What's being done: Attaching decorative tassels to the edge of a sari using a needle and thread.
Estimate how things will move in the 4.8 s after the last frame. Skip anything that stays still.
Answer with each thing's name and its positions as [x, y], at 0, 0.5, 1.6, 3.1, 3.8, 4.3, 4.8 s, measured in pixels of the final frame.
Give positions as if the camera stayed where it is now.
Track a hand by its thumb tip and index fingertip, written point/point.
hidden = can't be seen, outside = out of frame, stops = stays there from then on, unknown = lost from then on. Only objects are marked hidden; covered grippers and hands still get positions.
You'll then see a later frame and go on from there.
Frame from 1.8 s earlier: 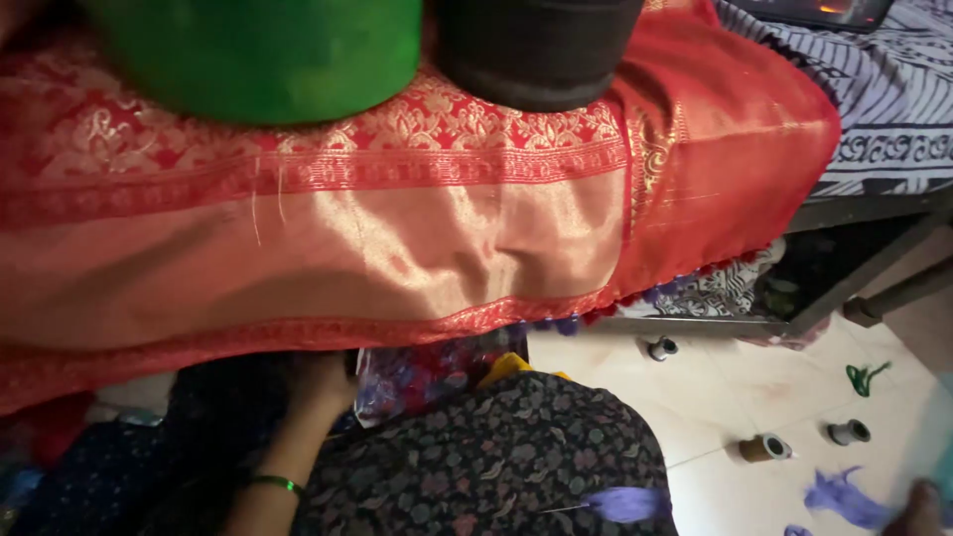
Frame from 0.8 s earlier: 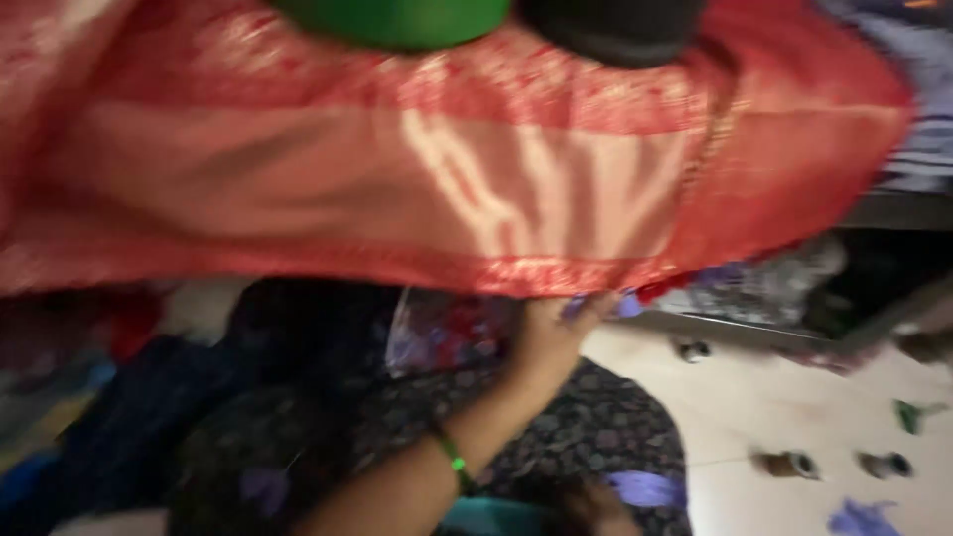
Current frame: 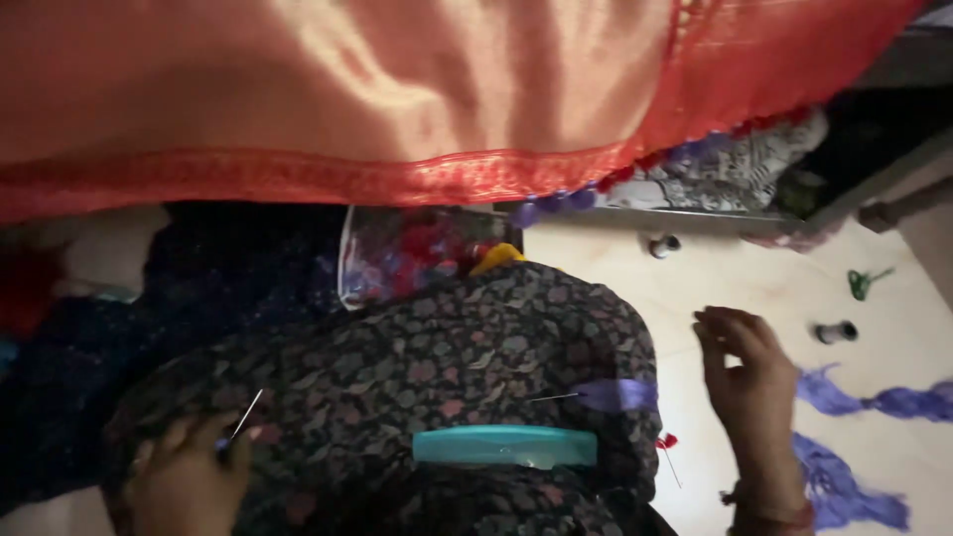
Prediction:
teal plastic comb: [505, 445] [505, 445] [505, 445] [505, 445] [505, 445] [552, 459] [762, 310]
red thread bundle with needle: hidden outside outside [736, 475] [561, 353] [570, 351] [549, 367]
small purple thread tuft with needle: [226, 442] hidden [608, 380] stops
left hand: [249, 433]/[231, 427] [495, 389]/[500, 379] [523, 399]/[524, 382] [604, 457]/[611, 445] [408, 345]/[418, 339] [409, 350]/[418, 339] unknown
right hand: [695, 334]/[696, 321] [830, 442]/[831, 436] outside [613, 481]/[603, 454] [717, 352]/[711, 347] [637, 459]/[627, 445] [741, 360]/[748, 359]

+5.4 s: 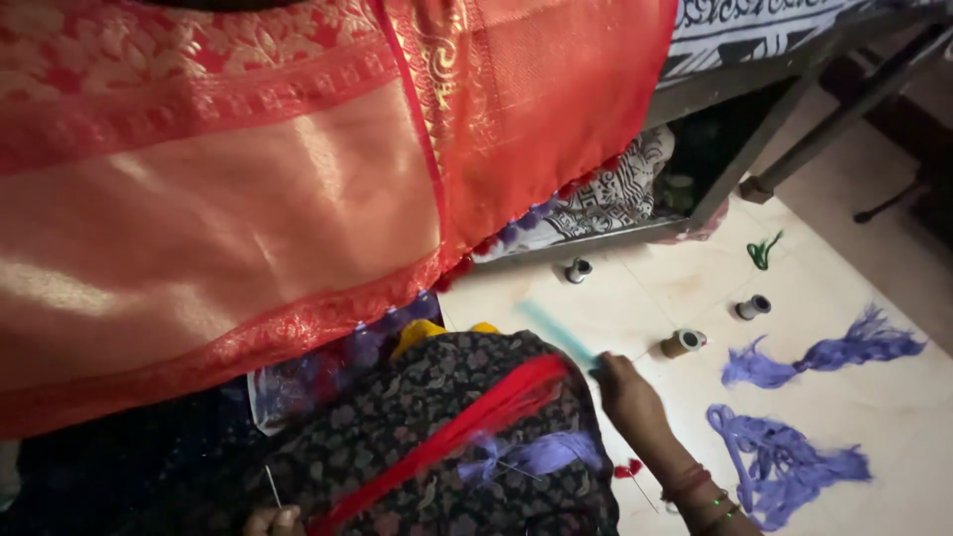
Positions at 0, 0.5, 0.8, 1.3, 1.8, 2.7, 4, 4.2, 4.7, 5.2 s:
teal plastic comb: [564, 339] [511, 351] [520, 325] [578, 322] [476, 384] [603, 368] outside stops
red thread bundle with needle: [450, 438] [438, 433] [432, 440] [437, 439] [433, 432] [433, 443] [506, 334] [573, 329] hidden hidden
red and gold silk sari: [261, 201] [261, 201] [261, 201] [261, 201] [261, 201] [261, 201] [261, 201] [261, 201] [244, 212] [260, 224]
left hand: [284, 497]/[285, 504] [279, 507]/[281, 504] [282, 512]/[284, 511] [277, 512]/[278, 508] [271, 513]/[275, 510] [275, 527]/[279, 522] [268, 475]/[285, 452] [242, 500]/[251, 468] [307, 379]/[324, 360] [316, 424]/[314, 380]
right hand: [585, 392]/[586, 379] [579, 376]/[577, 364] [581, 361]/[580, 351] [580, 359]/[582, 350] [557, 388]/[551, 370] [634, 399]/[634, 383] unknown

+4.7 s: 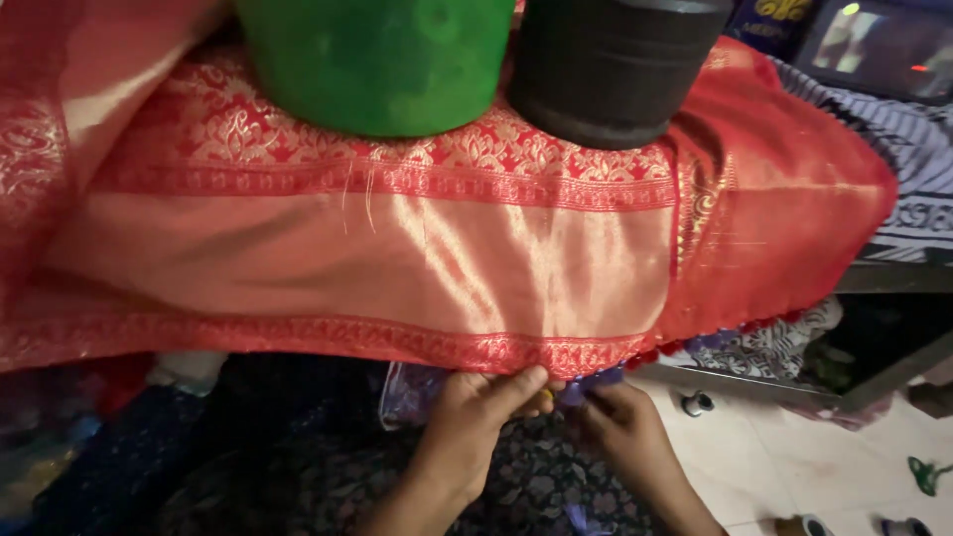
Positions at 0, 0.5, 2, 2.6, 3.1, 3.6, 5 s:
red thread bundle with needle: hidden hidden [553, 401] [556, 398] [566, 400] [564, 406] [716, 231]
red and gold silk sari: [439, 238] [449, 250] [443, 253] [445, 256] [447, 255] [442, 250] [446, 242]
left hand: [533, 372]/[542, 364] [548, 402]/[548, 373] [544, 368]/[572, 373] [544, 371]/[568, 369] [553, 373]/[580, 395] [542, 369]/[572, 384] [528, 347]/[549, 339]
right hand: [578, 403]/[569, 408] [582, 414]/[565, 410] [611, 353]/[621, 357] [623, 349]/[620, 354] [623, 365]/[632, 370] [618, 342]/[618, 342] unknown

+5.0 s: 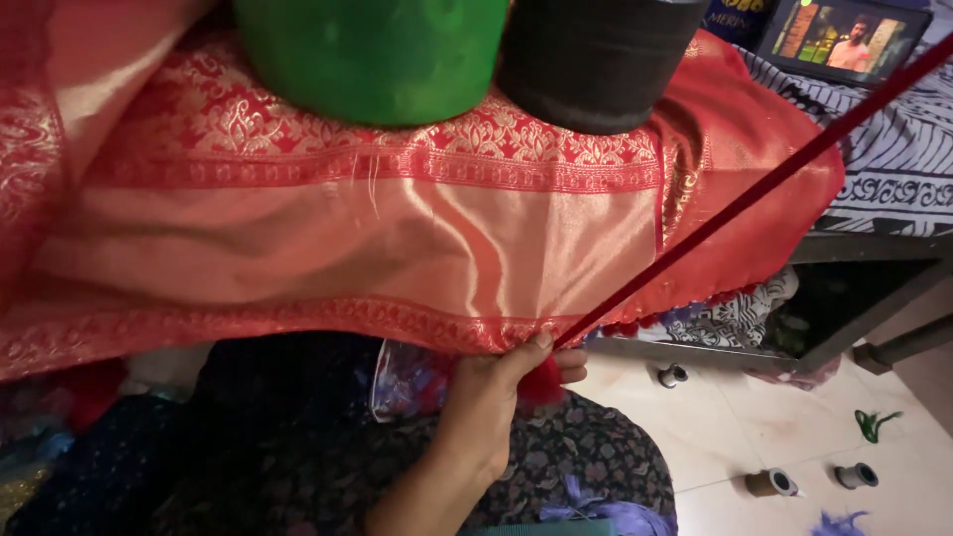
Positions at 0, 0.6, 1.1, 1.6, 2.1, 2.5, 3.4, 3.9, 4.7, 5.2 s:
teal plastic comb: [551, 529] [551, 529] [551, 529] [551, 529] [551, 529] [597, 514] [675, 470] [663, 477] [633, 496] [665, 451]
red thread bundle with needle: [730, 213] [658, 433] [526, 473] [517, 375] [528, 373] [539, 374] [537, 393] [526, 398] [530, 398] [532, 389]
red and gold silk sari: [432, 231] [446, 223] [445, 225] [411, 222] [462, 207] [441, 208] [441, 228] [437, 226] stops
left hand: [542, 335]/[560, 327] [542, 371]/[553, 352] [546, 367]/[566, 374] [501, 355]/[508, 345] [549, 345]/[543, 317] [547, 336]/[554, 341] [554, 354]/[561, 343] [548, 353]/[551, 349] stops

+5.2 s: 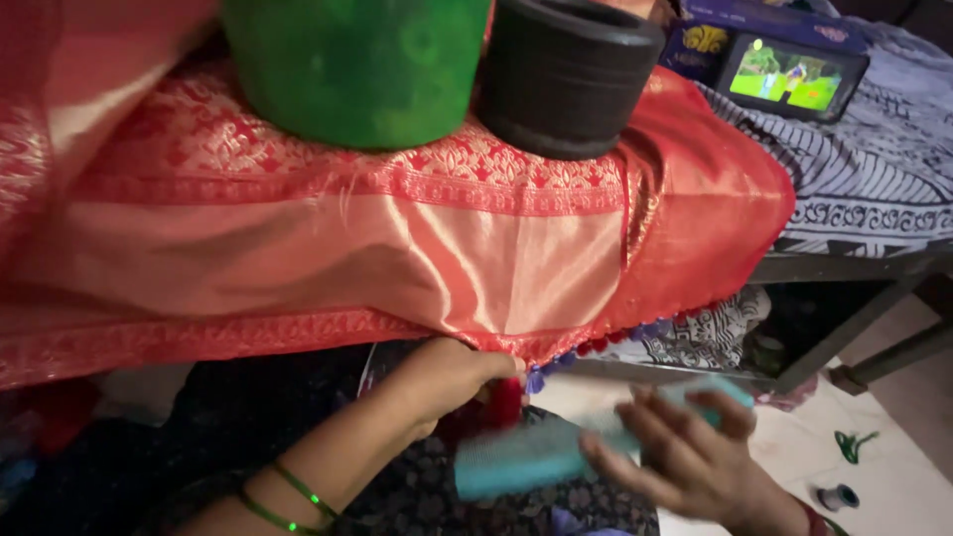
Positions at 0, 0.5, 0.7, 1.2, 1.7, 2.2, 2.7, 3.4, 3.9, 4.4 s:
teal plastic comb: [588, 442] [575, 391] [581, 421] [583, 439] [574, 465] [673, 414] [666, 409] [633, 390] [612, 393] outside
red thread bundle with needle: [502, 405] [479, 421] [502, 398] [502, 407] [497, 410] [503, 409] [503, 408] [504, 401] [484, 413] [509, 410]
red and gold silk sari: [402, 246] [401, 238] [406, 240] [407, 242] [414, 248] [413, 249] [407, 246] [405, 246] [405, 244] [422, 245]
left hand: [516, 366]/[520, 370] [514, 362]/[518, 359] [515, 362]/[519, 371] [514, 358]/[521, 367] [514, 360]/[519, 371] [531, 374]/[536, 371] [530, 374]/[533, 376] [525, 370]/[530, 356] [523, 362]/[526, 378] [526, 368]/[532, 386]
right hand: [619, 437]/[583, 430] [604, 409]/[576, 397] [606, 430]/[570, 419] [601, 435]/[579, 429] [610, 465]/[583, 445] [600, 395]/[619, 387] [595, 391]/[608, 389] [603, 411]/[607, 399] [585, 420]/[553, 376] [520, 535]/[516, 520]

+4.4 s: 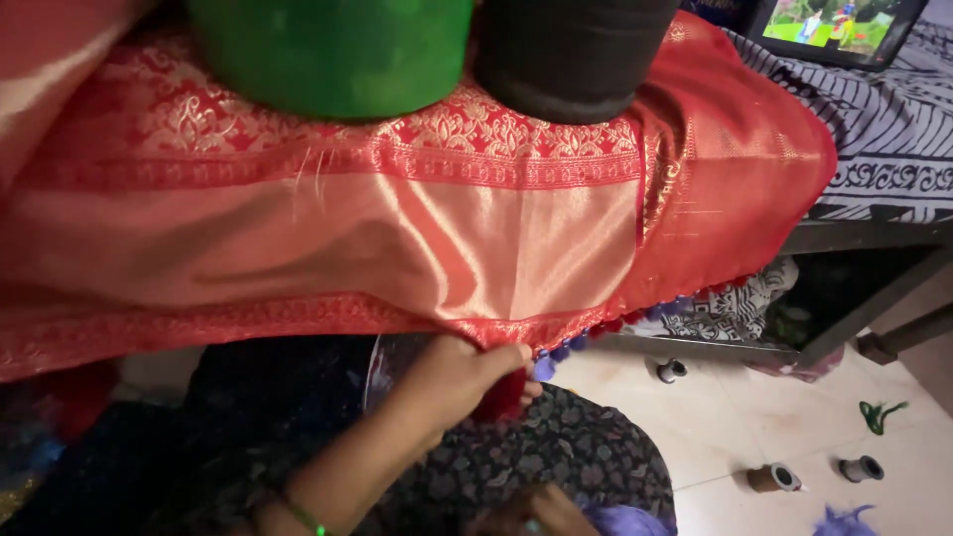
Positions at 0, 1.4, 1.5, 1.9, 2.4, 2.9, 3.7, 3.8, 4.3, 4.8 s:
red thread bundle with needle: [503, 398] [502, 383] [491, 380] [492, 387] [494, 395] [486, 390] [473, 380] [478, 384] [505, 404] hidden
red and gold silk sari: [410, 223] [393, 230] [401, 230] [388, 240] [393, 246] [416, 241] [404, 243] [401, 241] [416, 237] [365, 238]
left hand: [521, 354]/[529, 372] [507, 360]/[511, 367] [508, 370]/[509, 369] [363, 330]/[362, 320] [499, 358]/[506, 360] [502, 372]/[496, 352] [498, 371]/[492, 350] [503, 370]/[511, 371] [516, 367]/[522, 366] [534, 372]/[524, 374]
right hand: [518, 517]/[514, 503] [513, 378]/[512, 354] [519, 362]/[507, 349] [506, 373]/[496, 375] [504, 395]/[500, 386] [517, 374]/[508, 373] [514, 369]/[497, 367] [515, 384]/[496, 389] [542, 403]/[542, 392] [344, 280]/[307, 265]

